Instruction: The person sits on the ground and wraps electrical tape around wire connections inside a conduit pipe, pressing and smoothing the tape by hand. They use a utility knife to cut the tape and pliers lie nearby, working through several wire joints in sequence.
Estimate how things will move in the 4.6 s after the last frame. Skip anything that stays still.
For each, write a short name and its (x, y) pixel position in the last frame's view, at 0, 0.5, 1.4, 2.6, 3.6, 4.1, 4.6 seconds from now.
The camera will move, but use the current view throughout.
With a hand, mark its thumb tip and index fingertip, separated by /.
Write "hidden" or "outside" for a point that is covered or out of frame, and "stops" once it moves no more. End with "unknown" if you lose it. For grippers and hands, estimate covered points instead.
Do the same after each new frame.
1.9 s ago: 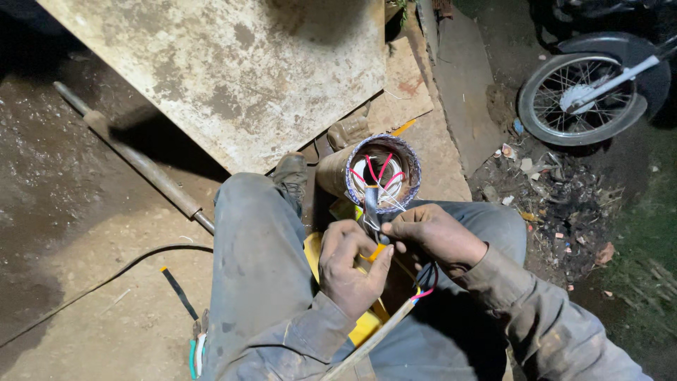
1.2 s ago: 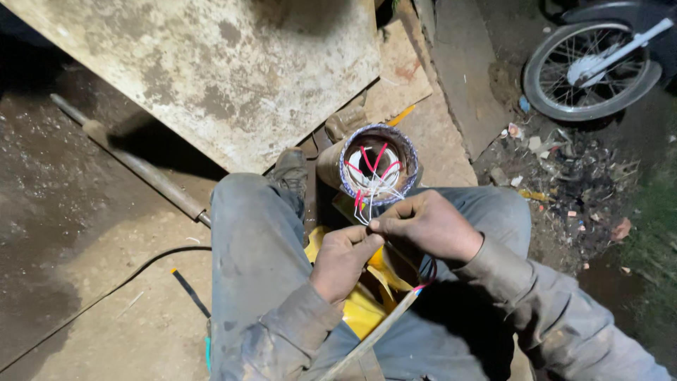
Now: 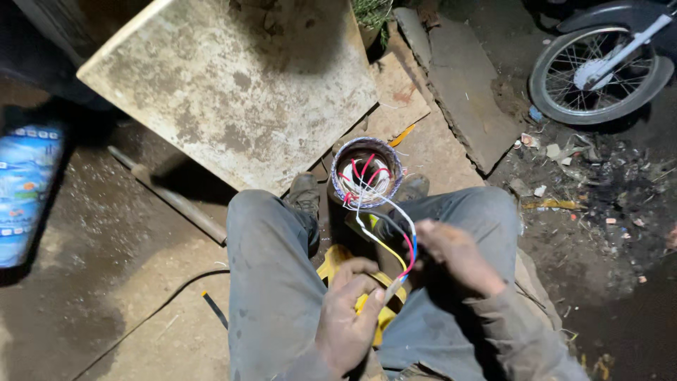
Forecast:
strip of black tape with yellow backing: (363, 304) hidden hidden (379, 237) (383, 211) (374, 200) (382, 242)
grey cable with red, yellow and blue wires: (396, 286) (397, 272) (385, 258) (395, 273) (389, 271) (386, 270) (398, 277)
left hand: (382, 291)/(379, 287) (377, 264)/(379, 259) (389, 213)/(387, 205) (376, 230)/(377, 206) (385, 211)/(380, 210) (384, 199)/(375, 206) (364, 236)/(364, 224)
right hand: (426, 220)/(409, 231) (415, 225)/(399, 232) (397, 241)/(404, 220) (393, 233)/(385, 228) (388, 233)/(390, 226) (390, 237)/(385, 219) (391, 234)/(392, 247)

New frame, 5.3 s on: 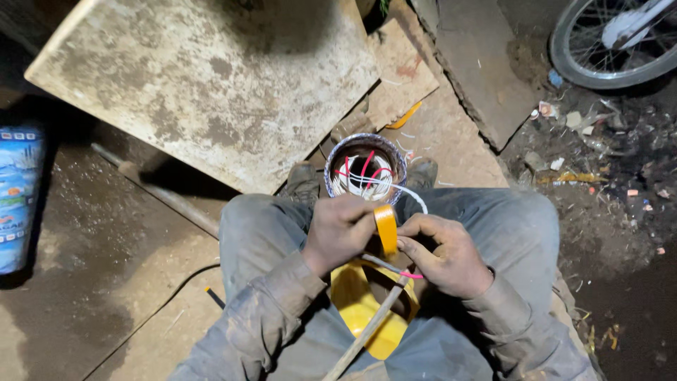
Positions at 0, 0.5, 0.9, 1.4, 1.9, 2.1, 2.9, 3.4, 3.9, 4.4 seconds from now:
strip of black tape with yellow backing: (386, 229) (386, 210) (390, 252) (392, 241) (379, 198) (381, 198) (388, 247) (384, 190) (390, 217) (385, 246)
grey cable with red, yellow and blue wires: (402, 283) (397, 284) (413, 291) (410, 285) (394, 285) (397, 289) (409, 289) (394, 284) (413, 287) (416, 282)
left hand: (381, 219)/(387, 213) (385, 196)/(389, 213) (378, 249)/(410, 202) (389, 231)/(401, 218) (380, 189)/(389, 207) (381, 180)/(379, 191) (380, 227)/(393, 220) (382, 190)/(388, 211) (370, 233)/(396, 181) (380, 233)/(397, 220)
right hand: (400, 243)/(399, 239) (398, 243)/(394, 226) (407, 247)/(403, 252) (407, 240)/(401, 238) (391, 238)/(388, 221) (393, 241)/(391, 227) (403, 242)/(400, 245) (384, 235)/(386, 215) (398, 238)/(394, 236) (409, 232)/(405, 238)

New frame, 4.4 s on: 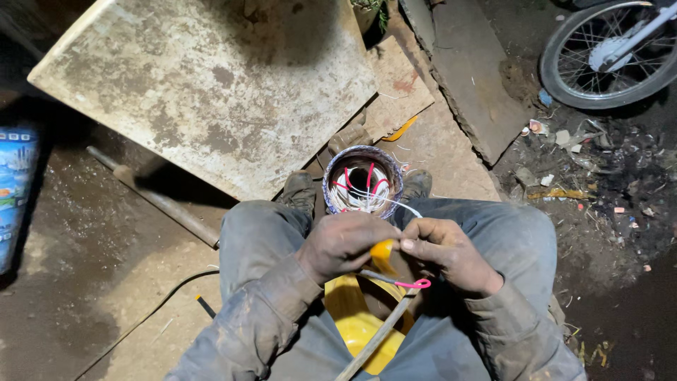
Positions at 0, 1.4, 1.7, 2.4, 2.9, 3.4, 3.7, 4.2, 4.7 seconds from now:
strip of black tape with yellow backing: (383, 256) (378, 249) (393, 260) (394, 187) (381, 244) (385, 248) (375, 204) (377, 194) (383, 230)
grey cable with red, yellow and blue wires: (411, 293) (414, 295) (415, 295) (397, 292) (413, 299) (412, 294) (405, 291) (393, 297) (417, 300)
left hand: (378, 243)/(395, 231) (371, 247)/(400, 224) (375, 245)/(398, 233) (383, 195)/(385, 214) (366, 243)/(400, 209) (373, 232)/(389, 219) (369, 204)/(380, 193) (371, 174)/(370, 199) (367, 236)/(383, 204)
right hand: (406, 244)/(402, 249) (400, 247)/(391, 250) (405, 240)/(402, 246) (385, 244)/(377, 226) (394, 240)/(399, 250) (405, 234)/(398, 235) (390, 229)/(393, 218) (381, 232)/(378, 218) (399, 238)/(395, 240)

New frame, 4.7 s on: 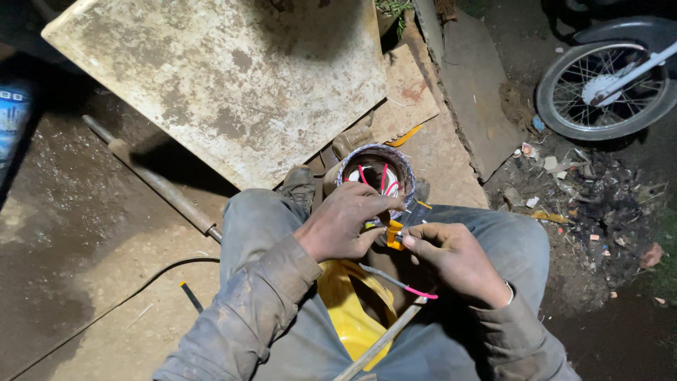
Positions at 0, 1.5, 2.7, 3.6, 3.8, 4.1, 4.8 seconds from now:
strip of black tape with yellow backing: (397, 230) (389, 257) (395, 180) (397, 221) (397, 228) (386, 239) (389, 242)
grey cable with red, yellow and blue wires: (420, 303) (407, 299) (393, 296) (415, 302) (418, 303) (415, 301) (411, 308)
left hand: (380, 234)/(401, 204) (392, 235)/(408, 223) (390, 183)/(391, 182) (384, 232)/(389, 225) (388, 236)/(398, 221) (386, 231)/(397, 216) (393, 233)/(404, 216)
right hand: (408, 240)/(402, 242) (415, 233)/(408, 237) (394, 235)/(393, 220) (416, 232)/(409, 237) (414, 236)/(406, 239) (403, 236)/(398, 245) (417, 238)/(405, 243)

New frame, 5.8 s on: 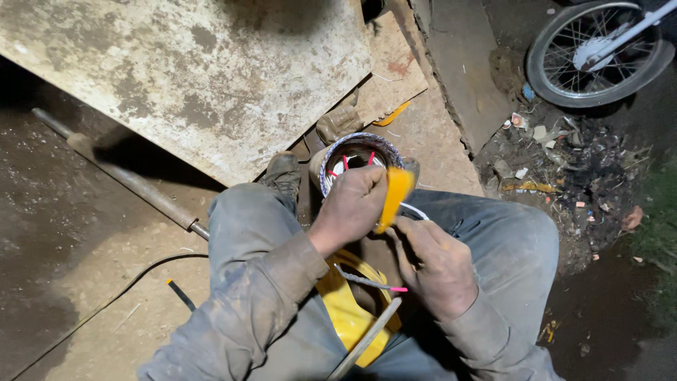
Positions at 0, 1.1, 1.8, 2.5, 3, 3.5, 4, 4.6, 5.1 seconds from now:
strip of black tape with yellow backing: (396, 194) (392, 237) (381, 228) (374, 170) (377, 174) (383, 186) (380, 182) (388, 190) (376, 182)
grey cable with red, yellow and blue wires: (396, 303) (406, 313) (402, 311) (390, 302) (395, 295) (395, 304) (400, 309) (396, 308) (393, 308)
left hand: (394, 177)/(387, 192) (376, 241)/(396, 218) (360, 219)/(377, 206) (373, 192)/(371, 184) (381, 197)/(367, 201) (363, 229)/(358, 187) (371, 221)/(384, 201) (380, 239)/(395, 220) (384, 231)/(387, 220)
right hand: (392, 236)/(392, 219) (420, 229)/(409, 237) (404, 232)/(384, 224) (394, 223)/(390, 204) (389, 222)/(390, 205) (383, 229)/(381, 214) (393, 227)/(387, 210) (399, 224)/(390, 210) (401, 218)/(390, 206)

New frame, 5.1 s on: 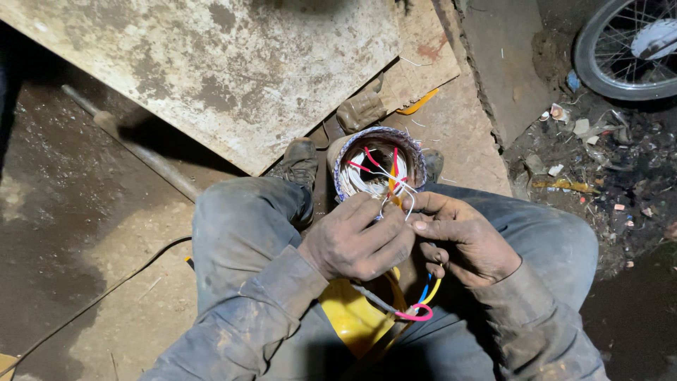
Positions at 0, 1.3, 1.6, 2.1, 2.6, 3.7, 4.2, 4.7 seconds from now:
strip of black tape with yellow backing: (395, 185) (399, 252) (398, 245) (446, 198) (445, 185) (407, 198) (391, 233) (403, 240)
grey cable with red, yellow and blue wires: (404, 320) (406, 319) (407, 319) (408, 304) (406, 300) (419, 318) (411, 317) (404, 317)
left hand: (400, 240)/(403, 229) (386, 254)/(402, 236) (392, 238)/(413, 229) (428, 206)/(424, 203) (433, 194)/(421, 200) (385, 215)/(383, 213) (376, 239)/(390, 215) (389, 250)/(399, 236)
right hand: (420, 223)/(408, 209) (410, 246)/(400, 239) (413, 248)/(409, 238) (424, 226)/(437, 218) (422, 224)/(432, 209) (415, 241)/(409, 240) (414, 233)/(410, 245) (423, 227)/(415, 229)

